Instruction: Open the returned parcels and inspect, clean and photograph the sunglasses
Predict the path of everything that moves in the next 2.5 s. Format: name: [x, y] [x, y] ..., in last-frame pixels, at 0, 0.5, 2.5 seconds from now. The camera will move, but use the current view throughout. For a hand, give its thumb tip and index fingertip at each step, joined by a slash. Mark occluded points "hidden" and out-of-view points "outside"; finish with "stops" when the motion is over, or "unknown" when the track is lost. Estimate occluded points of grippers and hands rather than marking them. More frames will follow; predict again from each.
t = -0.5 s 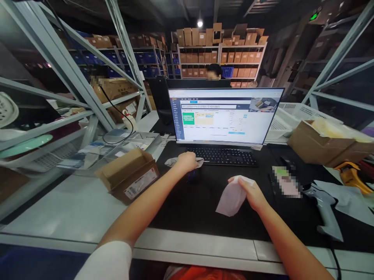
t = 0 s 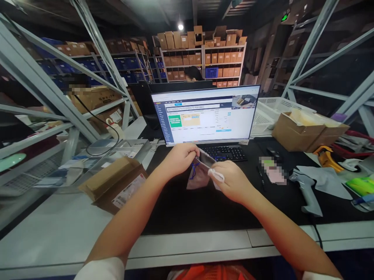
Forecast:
white translucent pouch: [202, 176] [244, 173] [210, 185]
right hand: [210, 173]/[211, 183] [292, 169]/[269, 159] [224, 186]/[220, 193]

